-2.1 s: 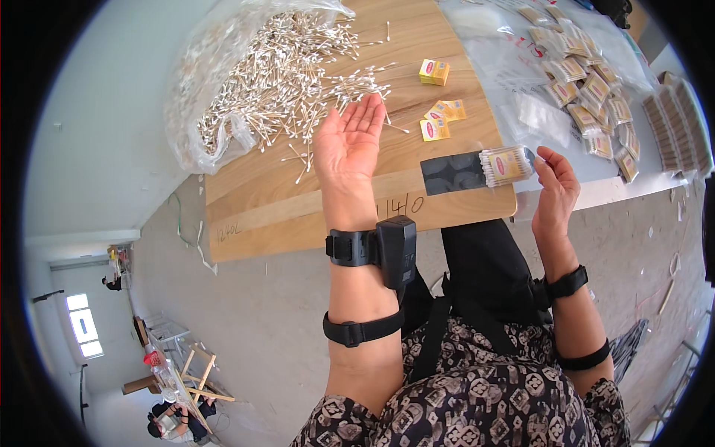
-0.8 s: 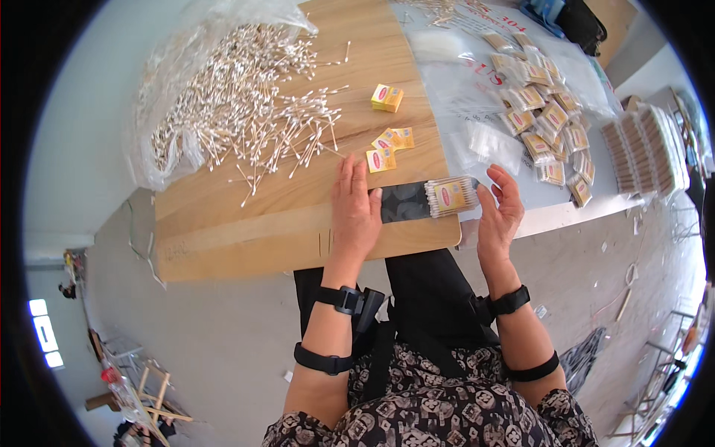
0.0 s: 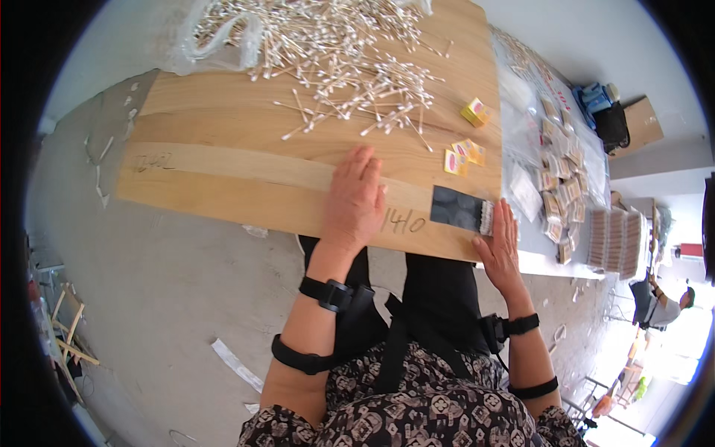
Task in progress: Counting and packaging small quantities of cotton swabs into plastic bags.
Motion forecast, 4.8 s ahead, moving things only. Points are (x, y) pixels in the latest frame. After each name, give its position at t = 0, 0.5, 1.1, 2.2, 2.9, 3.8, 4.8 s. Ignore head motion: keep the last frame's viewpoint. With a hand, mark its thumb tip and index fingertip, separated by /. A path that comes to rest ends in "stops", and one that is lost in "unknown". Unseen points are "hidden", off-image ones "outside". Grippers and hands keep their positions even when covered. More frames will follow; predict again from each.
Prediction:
left hand: (378, 186)/(378, 160) (313, 146)/(299, 123) (316, 161)/(315, 157) unknown
right hand: (475, 239)/(502, 202) (406, 200)/(423, 161) (406, 197)/(417, 166) (398, 195)/(402, 176) (393, 197)/(403, 173) (401, 174)/(403, 159) (384, 179)/(387, 176)

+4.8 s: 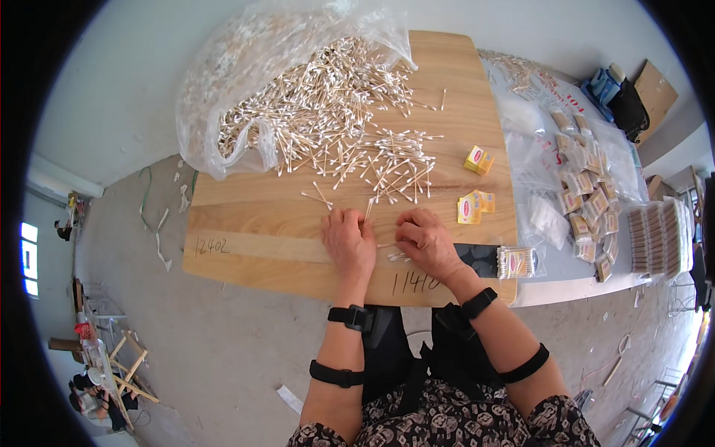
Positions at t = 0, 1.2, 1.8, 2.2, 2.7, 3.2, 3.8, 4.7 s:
small bunch of cotton swabs: (399, 254) (411, 249) (424, 253) (431, 241) (427, 257) (445, 254) stops
left hand: (368, 222)/(361, 222) (390, 239)/(391, 222) (429, 270)/(416, 237) (443, 261)/(426, 218) (389, 242)/(379, 219) (447, 254)/(429, 220) (453, 275)/(438, 237) (436, 269)/(433, 225)
right hand: (403, 243)/(405, 240) (413, 219)/(417, 222) (435, 230)/(434, 227) (463, 241)/(459, 238) (468, 242)/(458, 228) (477, 238)/(463, 223) (484, 240)/(471, 225) (488, 233)/(470, 219)

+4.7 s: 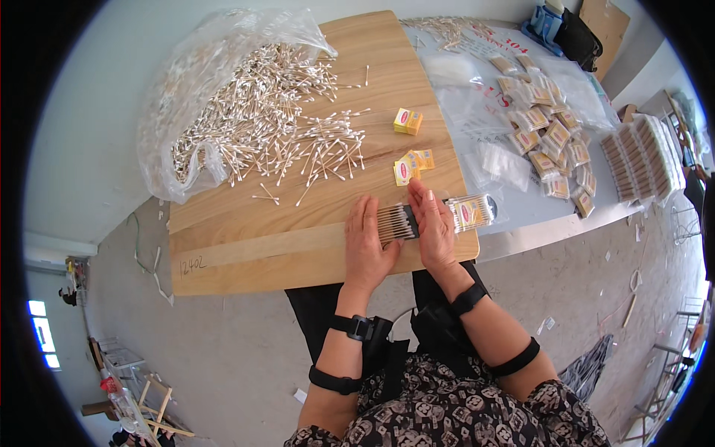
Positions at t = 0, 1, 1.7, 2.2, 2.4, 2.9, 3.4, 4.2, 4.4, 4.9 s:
small bunch of cotton swabs: (392, 222) (398, 224) (402, 221) (437, 215) (437, 214) (433, 216) hidden hidden hidden hidden
left hand: (392, 239)/(373, 196) (407, 244)/(388, 209) (412, 257)/(393, 217) (443, 250)/(429, 209) (448, 248)/(435, 207) (440, 224)/(424, 191) (420, 196)/(420, 180) (428, 207)/(430, 198) (425, 201)/(425, 198) (430, 196)/(429, 197)
right hand: (431, 190)/(414, 181) (411, 238)/(401, 211) (427, 259)/(430, 200) (456, 233)/(466, 193) unknown

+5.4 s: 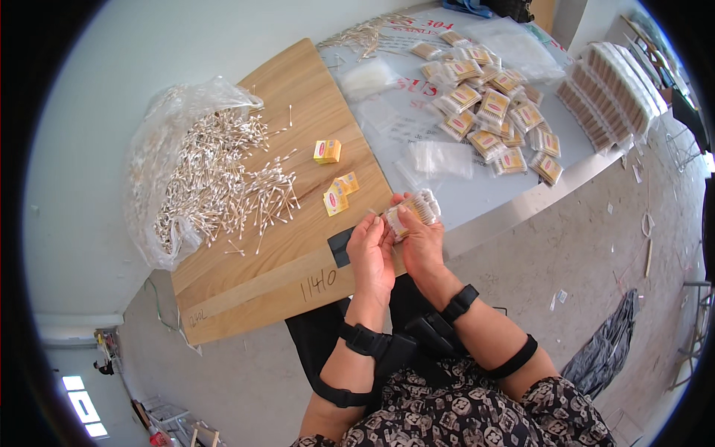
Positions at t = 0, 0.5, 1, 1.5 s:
left hand: (370, 217)/(376, 212) (388, 235)/(378, 222) (391, 234)/(379, 220) (387, 235)/(380, 226)
right hand: (402, 208)/(407, 194) (438, 191)/(429, 184) (429, 196)/(422, 190) (419, 203)/(420, 192)

